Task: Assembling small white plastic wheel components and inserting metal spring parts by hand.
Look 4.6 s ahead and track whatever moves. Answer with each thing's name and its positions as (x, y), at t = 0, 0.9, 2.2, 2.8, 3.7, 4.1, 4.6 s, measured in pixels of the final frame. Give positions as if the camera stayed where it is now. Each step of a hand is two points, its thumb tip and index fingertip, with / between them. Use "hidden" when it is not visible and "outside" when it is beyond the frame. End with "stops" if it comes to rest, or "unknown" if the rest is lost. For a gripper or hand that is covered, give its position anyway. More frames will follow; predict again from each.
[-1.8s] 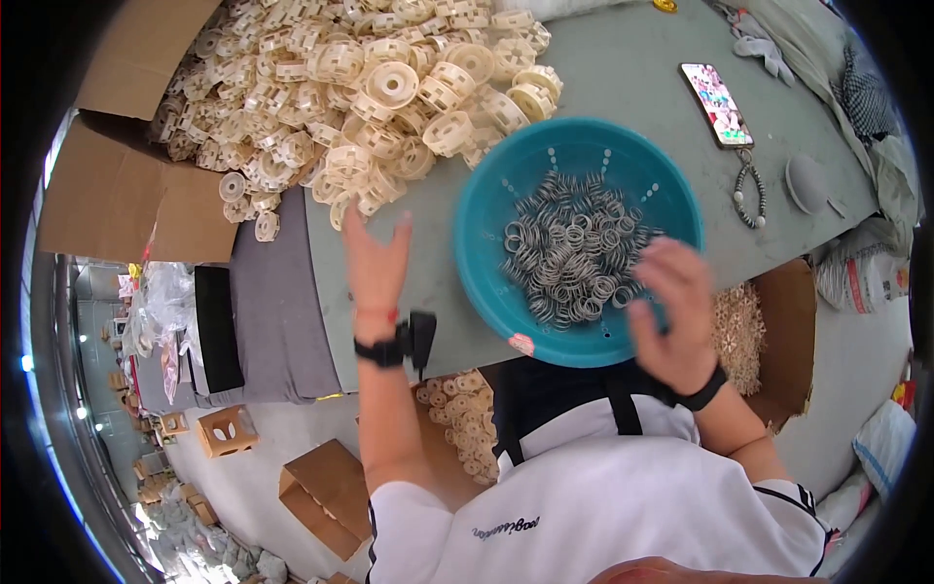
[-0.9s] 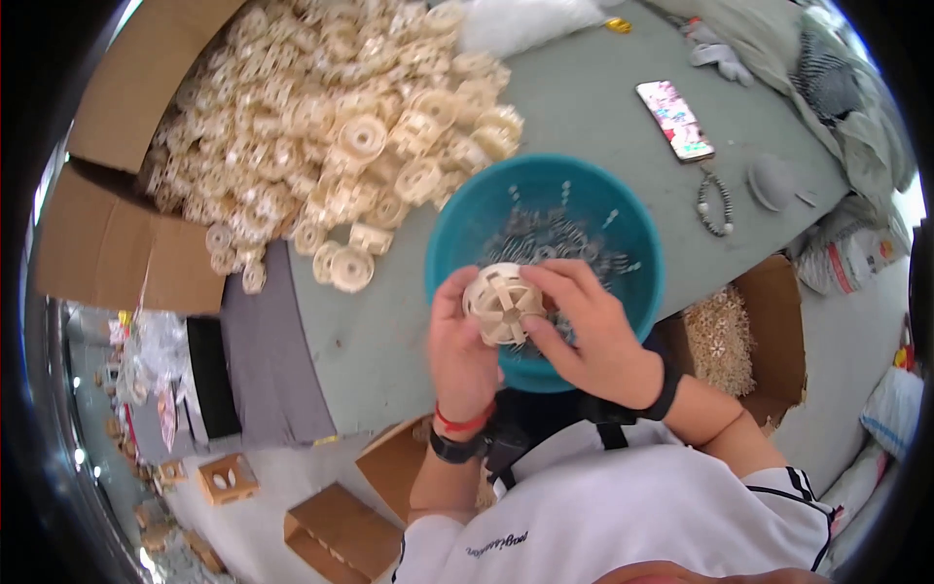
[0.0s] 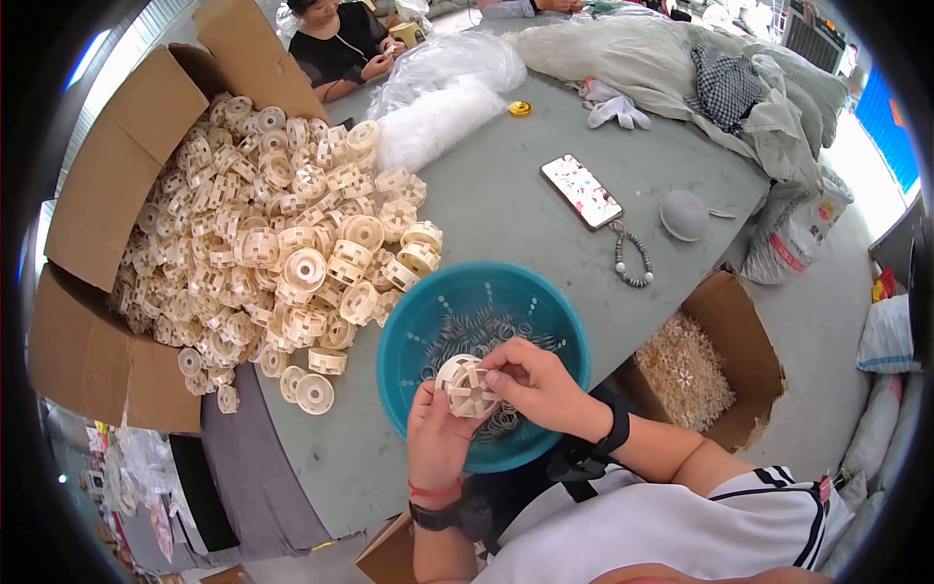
cream plastic wheel housing: (314, 393) (314, 393) (454, 411) (423, 383) hidden hidden hidden
cream spoked plastic insert: hidden hidden (480, 418) (495, 393) hidden hidden hidden
cream plastic wheel housing: (327, 361) (327, 361) (327, 361) (327, 361) (323, 358) (413, 443) (467, 395)
left hand: (443, 390)/(450, 371) (406, 532)/(388, 518) (489, 412)/(468, 397) (452, 405)/(444, 401) (343, 347)/(300, 344) (350, 448)/(403, 412) (486, 400)/(467, 386)
right hand: (491, 378)/(485, 367) (717, 291)/(723, 271) (505, 408)/(490, 387) (522, 375)/(514, 365) (494, 424)/(475, 398) (489, 435)/(466, 386) (506, 397)/(493, 352)

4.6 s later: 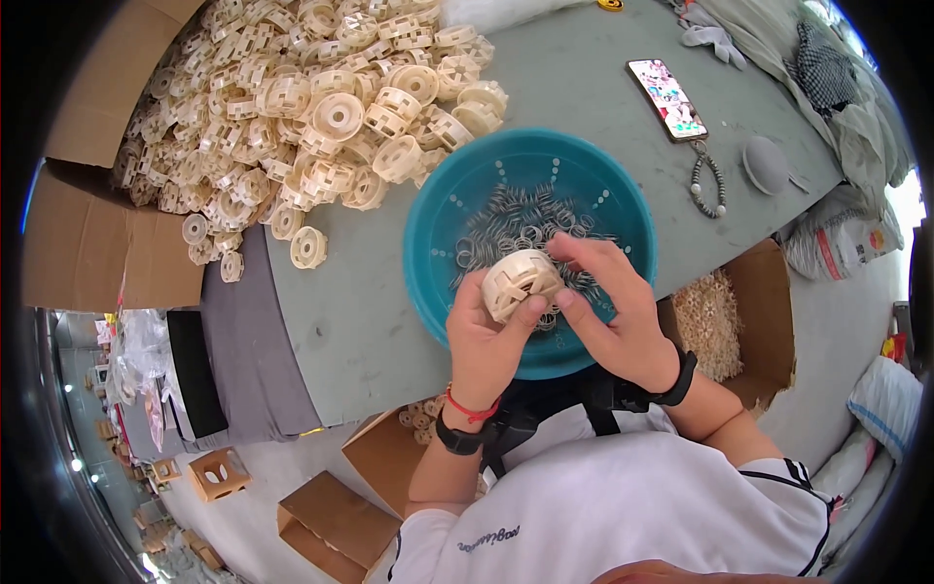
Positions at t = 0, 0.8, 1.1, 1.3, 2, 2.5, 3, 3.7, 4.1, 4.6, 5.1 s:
cream plastic wheel housing: (521, 285) (489, 253) (396, 365) (408, 450) hidden hidden hidden hidden hidden hidden hidden
cream spoked plastic insert: (528, 298) (545, 284) (740, 237) (772, 290) hidden hidden hidden hidden hidden hidden hidden
cream plastic wheel housing: (308, 247) (308, 247) (308, 247) (308, 247) (318, 261) (530, 291) (522, 275) (397, 424) hidden hidden hidden
cream spoked plastic insert: hidden hidden hidden hidden (324, 261) (540, 298) (533, 288) (758, 270) hidden hidden hidden
cream plastic wheel housing: hidden hidden hidden hidden hidden hidden hidden hidden hidden (371, 218) (487, 305)
left hand: (538, 295)/(516, 274) (504, 285)/(497, 281) (372, 375)/(390, 358) (397, 452)/(396, 441) (310, 263)/(319, 247) (545, 311)/(510, 263) (519, 297)/(508, 274) (372, 420)/(387, 421) (389, 303)/(380, 284) (371, 232)/(363, 225) (427, 311)/(471, 265)
right hand: (562, 296)/(560, 239) (576, 266)/(568, 258) (758, 250)/(755, 235) (795, 293)/(795, 281) (567, 313)/(557, 289) (574, 304)/(570, 261) (559, 299)/(557, 272) (774, 270)/(771, 260) (688, 259)/(700, 227) (541, 341)/(530, 321) (510, 354)/(513, 254)

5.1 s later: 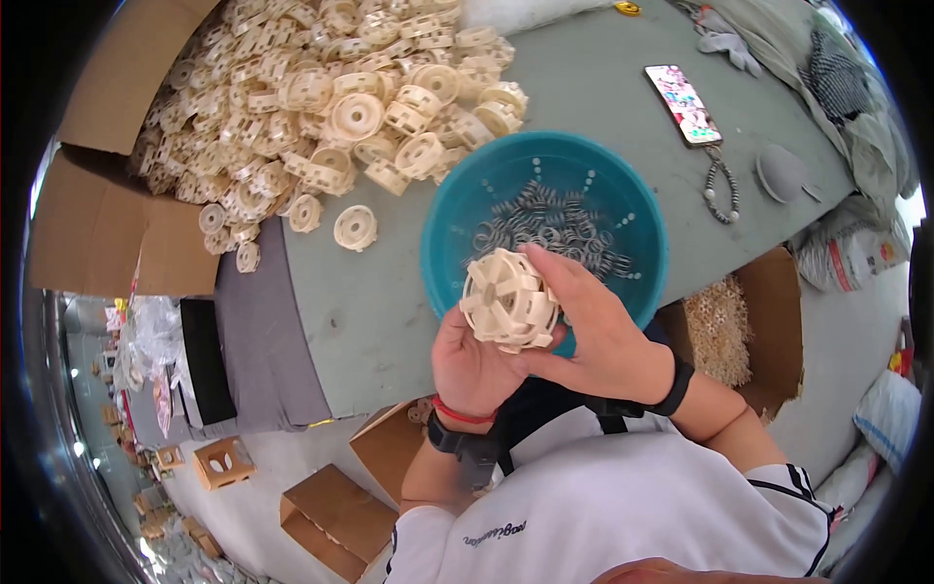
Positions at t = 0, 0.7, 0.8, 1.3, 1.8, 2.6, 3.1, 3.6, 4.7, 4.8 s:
cream plastic wheel housing: (508, 299) (503, 281) (514, 279) (525, 295) (521, 274) (484, 299) hidden hidden hidden hidden
cream spoked plastic insert: (511, 298) (783, 284) (766, 306) hidden hidden hidden hidden hidden hidden hidden
cream spoked plastic insert: hidden (504, 284) (514, 280) (534, 305) (539, 294) (596, 303) hidden hidden hidden hidden
cream plastic wheel housing: (355, 228) (355, 228) (355, 228) (355, 228) (355, 228) (355, 228) (355, 228) (355, 237) (530, 266) (532, 262)
left hand: (449, 303)/(494, 260) (445, 274)/(495, 234) (486, 273)/(515, 241) (542, 298)/(515, 274) (542, 297)/(509, 263) (469, 332)/(473, 325) (420, 394)/(413, 382) (369, 237)/(352, 222) (547, 293)/(523, 263) (545, 291)/(522, 261)
right hand: (528, 349)/(536, 250) (774, 294)/(809, 255) (783, 299)/(812, 263) (563, 298)/(554, 261) (560, 308)/(552, 278) (634, 281)/(630, 271) (765, 278)/(771, 251) (565, 313)/(559, 281) (566, 298)/(558, 275) (568, 294)/(562, 273)

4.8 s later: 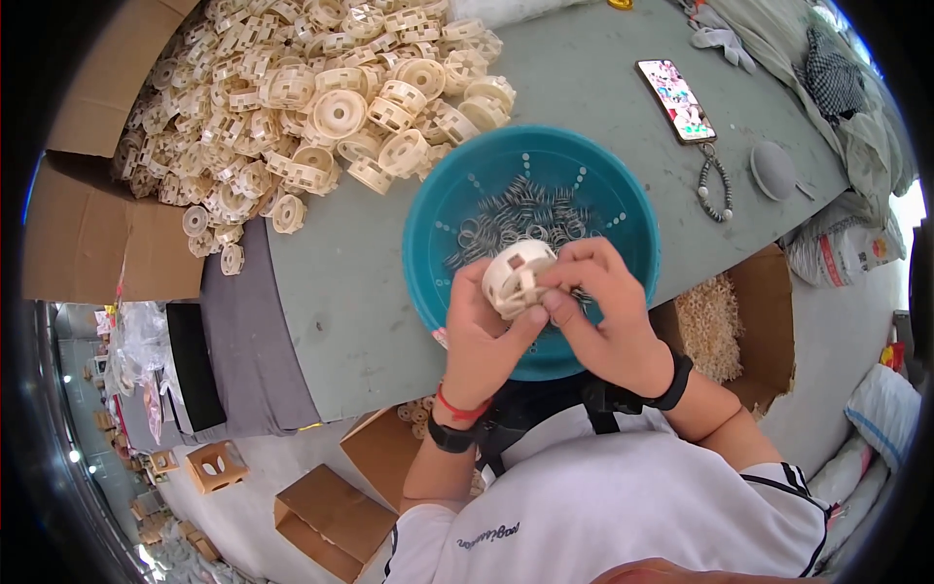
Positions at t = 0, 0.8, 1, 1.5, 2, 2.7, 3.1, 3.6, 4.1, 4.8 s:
cream plastic wheel housing: (518, 276) (415, 456) hidden hidden hidden hidden hidden hidden hidden hidden
cream spoked plastic insert: (525, 295) (757, 288) hidden hidden hidden hidden hidden hidden hidden hidden
cream plastic wheel housing: (369, 175) (369, 175) (369, 175) (362, 174) (457, 302) (510, 292) (487, 283) (387, 346) hidden hidden
cream spoked plastic insert: hidden hidden hidden hidden (469, 303) (523, 300) (541, 315) (514, 347) (684, 257) hidden
left hand: (532, 296)/(507, 265) (415, 469)/(410, 456) (409, 361)/(402, 337) (377, 187)/(358, 183) (447, 311)/(452, 280) (524, 306)/(503, 285) (498, 311)/(489, 314) (367, 364)/(359, 336) (438, 461)/(426, 451) (403, 177)/(386, 160)
right hand: (557, 299)/(550, 277) (786, 274)/(792, 259) (727, 256)/(738, 230) (569, 326)/(568, 308) (555, 317)/(547, 269) (550, 313)/(537, 291) (608, 274)/(605, 266) (535, 382)/(532, 352) (697, 261)/(700, 253) (688, 264)/(687, 238)

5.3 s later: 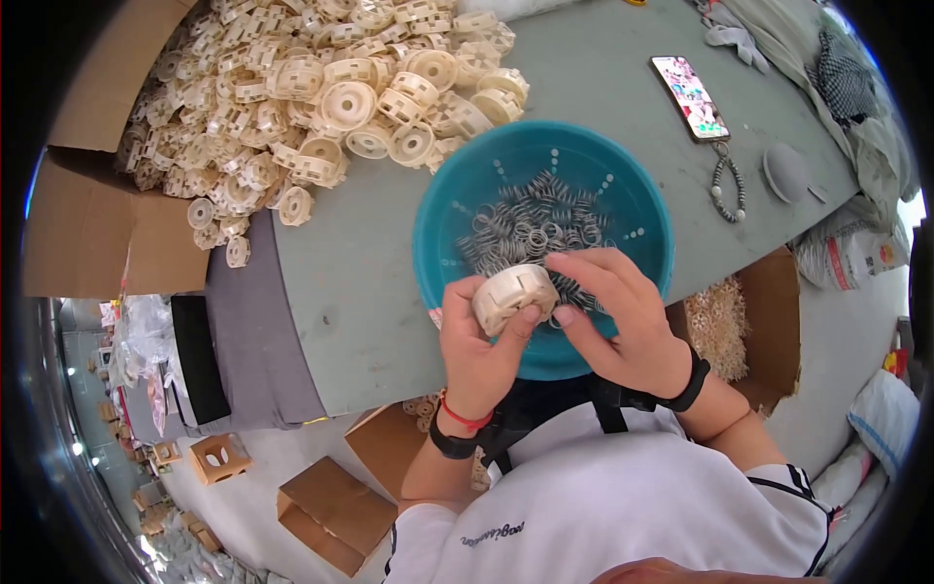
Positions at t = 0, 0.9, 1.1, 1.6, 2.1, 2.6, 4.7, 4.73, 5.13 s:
cream plastic wheel housing: (514, 298) (519, 262) (524, 259) (421, 432) hidden hidden hidden hidden hidden
cream spoked plastic insert: (520, 311) (534, 310) (560, 302) (757, 296) hidden hidden hidden hidden hidden
cream plastic wheel housing: (467, 120) (467, 120) (467, 120) (467, 120) (467, 120) (466, 117) (523, 252) (520, 251) (504, 254)
cream spoked plastic insert: hidden hidden hidden hidden hidden hidden (524, 293) (526, 285) (549, 293)
left hand: (531, 307)/(497, 280) (493, 297)/(500, 284) (529, 296)/(521, 289) (410, 441)/(418, 431) (448, 147)/(452, 120) (459, 144)/(461, 123) (488, 258)/(495, 262) (486, 259)/(491, 263) (498, 282)/(494, 281)
right hand: (569, 310)/(561, 262) (553, 293)/(553, 277) (589, 285)/(589, 274) (774, 284)/(772, 272) (555, 356)/(549, 334) (554, 353)/(557, 340) (556, 316)/(561, 310) (561, 310)/(565, 303) (588, 297)/(583, 285)

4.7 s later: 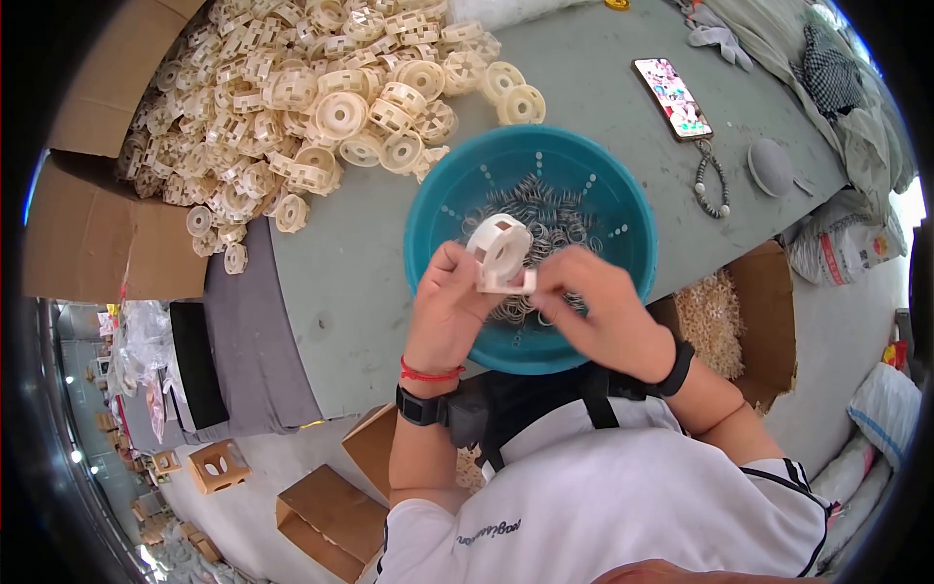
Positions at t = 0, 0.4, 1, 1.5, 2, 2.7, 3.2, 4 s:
cream plastic wheel housing: (499, 248) (482, 250) (434, 389) hidden hidden hidden hidden hidden
cream spoked plastic insert: (509, 283) (533, 291) (696, 241) hidden hidden hidden hidden hidden
cream plastic wheel housing: (521, 107) (521, 107) (521, 107) (521, 107) (511, 114) (533, 283) (503, 278) (428, 300)
cream spoked plastic insert: hidden hidden hidden hidden hidden (527, 289) (513, 291) (695, 237)
left hand: (471, 259)/(476, 263) (482, 280)/(479, 280) (405, 405)/(416, 399) (422, 392)/(416, 362) (507, 345)/(494, 316) (507, 270)/(533, 250) (528, 284)/(493, 260) (413, 331)/(419, 324)
right hand: (545, 307)/(548, 299) (571, 294)/(566, 283) (725, 251)/(721, 232) (679, 181)/(673, 147) (535, 116)/(535, 101) (587, 260)/(578, 244) (548, 285)/(538, 251) (719, 232)/(715, 222)

